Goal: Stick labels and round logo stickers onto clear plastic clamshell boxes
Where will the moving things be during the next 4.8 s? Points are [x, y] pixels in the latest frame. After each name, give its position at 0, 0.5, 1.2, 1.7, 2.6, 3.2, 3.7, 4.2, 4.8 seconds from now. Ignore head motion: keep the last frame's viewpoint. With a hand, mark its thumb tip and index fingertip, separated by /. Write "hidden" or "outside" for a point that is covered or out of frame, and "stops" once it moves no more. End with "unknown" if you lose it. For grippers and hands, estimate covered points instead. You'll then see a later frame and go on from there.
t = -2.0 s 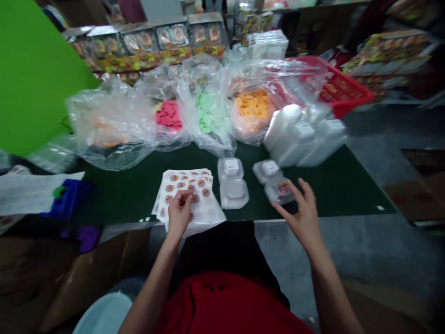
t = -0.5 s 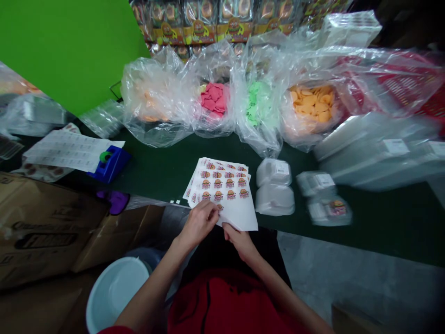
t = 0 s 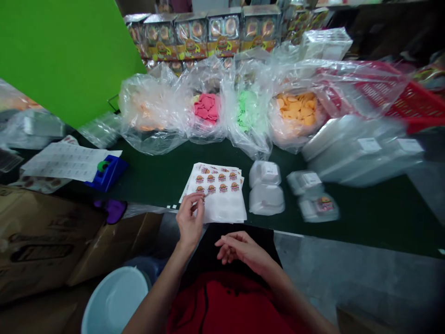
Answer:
clear plastic clamshell box: [266, 187] [266, 187] [266, 187] [266, 187] [266, 183] [270, 181] [273, 180] [313, 192] [314, 194]
round burger logo sticker: [200, 199] [245, 225] [280, 191] [277, 191] [274, 191] [278, 190] [282, 190] [325, 202] [326, 202]
left hand: [201, 200]/[204, 199] [239, 217]/[240, 210] [287, 183]/[283, 172] [287, 185]/[283, 172] [245, 187]/[239, 175] [264, 197]/[266, 184] [262, 191]/[266, 178] [246, 189]/[247, 182] [196, 211]/[204, 202]
right hand: [221, 233]/[216, 243] [247, 227]/[246, 229] [301, 224]/[291, 217] [303, 219]/[293, 213] [255, 199]/[278, 177] [267, 203]/[282, 180] [280, 197]/[291, 177] [317, 214]/[318, 188] [212, 240]/[209, 232]

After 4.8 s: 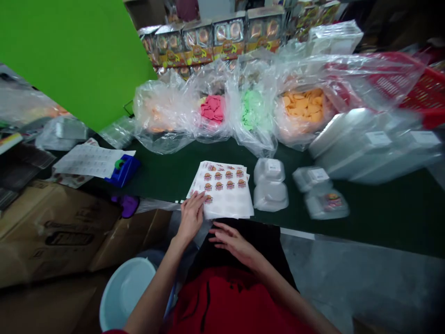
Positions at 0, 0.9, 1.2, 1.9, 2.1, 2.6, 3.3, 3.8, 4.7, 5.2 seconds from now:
clear plastic clamshell box: [270, 184] [270, 184] [270, 184] [270, 184] [270, 184] [270, 184] [270, 184] [270, 184] [273, 177] [321, 185]
round burger logo sticker: [208, 199] [206, 201] [181, 192] [246, 214] [267, 197] [281, 186] [281, 185] [279, 187] [315, 193] [336, 197]
left hand: [202, 206]/[209, 198] [206, 205]/[208, 207] [188, 187]/[190, 189] [248, 206]/[248, 208] [266, 193]/[265, 196] [289, 181]/[280, 184] [288, 182]/[279, 185] [280, 182]/[278, 185] [238, 188]/[235, 181] [239, 186]/[238, 181]
right hand: [216, 232]/[213, 226] [206, 212]/[204, 219] [204, 218]/[201, 229] [249, 219]/[242, 211] [272, 217]/[264, 203] [304, 216]/[292, 210] [304, 215]/[291, 210] [290, 207]/[285, 192] [274, 189]/[289, 170] [323, 201]/[330, 179]

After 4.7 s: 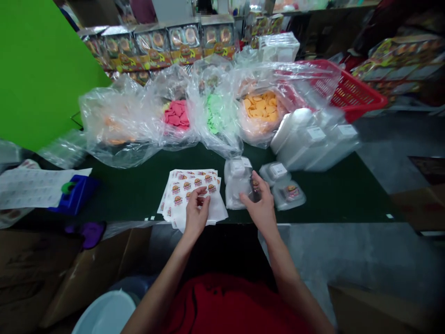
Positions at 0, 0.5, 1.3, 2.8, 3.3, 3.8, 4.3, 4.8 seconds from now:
white sheet of round logo stickers: [196, 199] [196, 199] [198, 213] [190, 211] [192, 204] stops
clear plastic clamshell box: [241, 180] [282, 182] stops
round burger logo sticker: [275, 191] [292, 191] stops
round burger logo sticker: hidden hidden hidden [204, 204] [192, 187] [214, 215] [230, 209] [245, 186]
left hand: [209, 196]/[206, 189] [209, 194]/[209, 189] [191, 218]/[200, 206] [205, 203]/[209, 207] [192, 185]/[196, 187] [212, 224]/[214, 212] [230, 200]/[230, 205] [249, 179]/[244, 185]
right hand: [241, 193]/[252, 172] [283, 196]/[286, 175] [221, 230]/[221, 228] [207, 210]/[207, 211] [204, 219]/[208, 201] [215, 213]/[214, 219] [237, 216]/[231, 208] [270, 213]/[264, 207]

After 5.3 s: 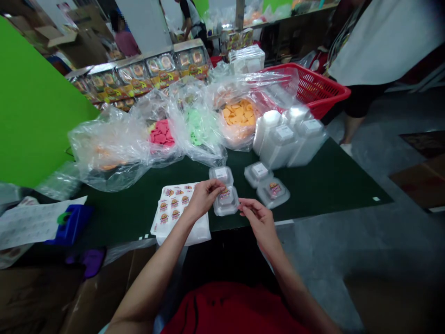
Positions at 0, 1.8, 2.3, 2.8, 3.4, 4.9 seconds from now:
clear plastic clamshell box: [223, 190] [264, 183] stops
round burger logo sticker: [224, 193] [274, 191] stops
right hand: [242, 206]/[237, 201] [266, 196]/[265, 178] [222, 235]/[222, 233] [185, 230]/[190, 231] [180, 225]/[183, 224] [189, 220]/[190, 223]

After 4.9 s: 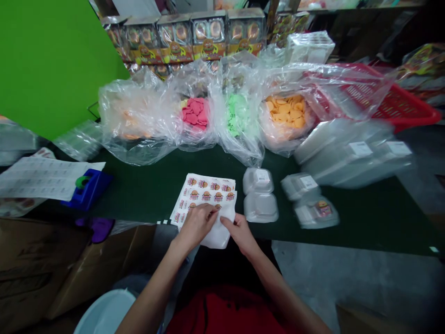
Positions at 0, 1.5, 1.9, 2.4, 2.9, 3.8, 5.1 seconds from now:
clear plastic clamshell box: [259, 194] [259, 194] [259, 194] [259, 194] [259, 194] [259, 190] [312, 198]
round burger logo sticker: [217, 208] [252, 239] [275, 210] [273, 200] [268, 199] [263, 200] [325, 208]
left hand: [215, 213]/[219, 215] [247, 229]/[250, 222] [272, 207]/[269, 211] [283, 194]/[273, 198] [276, 194]/[268, 198] [248, 192]/[243, 182] [217, 203]/[219, 193]
right hand: [219, 217]/[217, 219] [252, 242]/[247, 245] [286, 240]/[274, 224] [298, 237]/[286, 228] [294, 229]/[284, 219] [255, 209]/[276, 186] [321, 221]/[324, 205]

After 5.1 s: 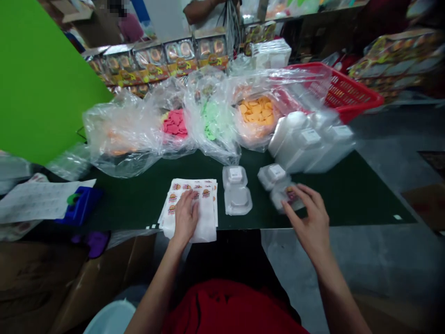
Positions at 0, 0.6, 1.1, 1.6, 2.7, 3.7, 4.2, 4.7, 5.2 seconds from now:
white sheet of round logo stickers: [190, 212] [191, 215] [185, 215] [184, 210] [182, 206] stops
round burger logo sticker: hidden [207, 204] [201, 200] [202, 199] [209, 212] [240, 193] stops
left hand: [197, 203]/[198, 194] [194, 218]/[198, 206] [198, 207]/[203, 205] [198, 205]/[203, 205] [199, 215]/[203, 207] [244, 187]/[238, 191] stops
right hand: [281, 204]/[284, 190] [205, 219]/[206, 223] [198, 209]/[198, 214] [198, 208]/[198, 212] [206, 217]/[204, 214] [258, 220]/[252, 214] [255, 214]/[250, 207] [254, 207]/[245, 200] [250, 203]/[246, 194]

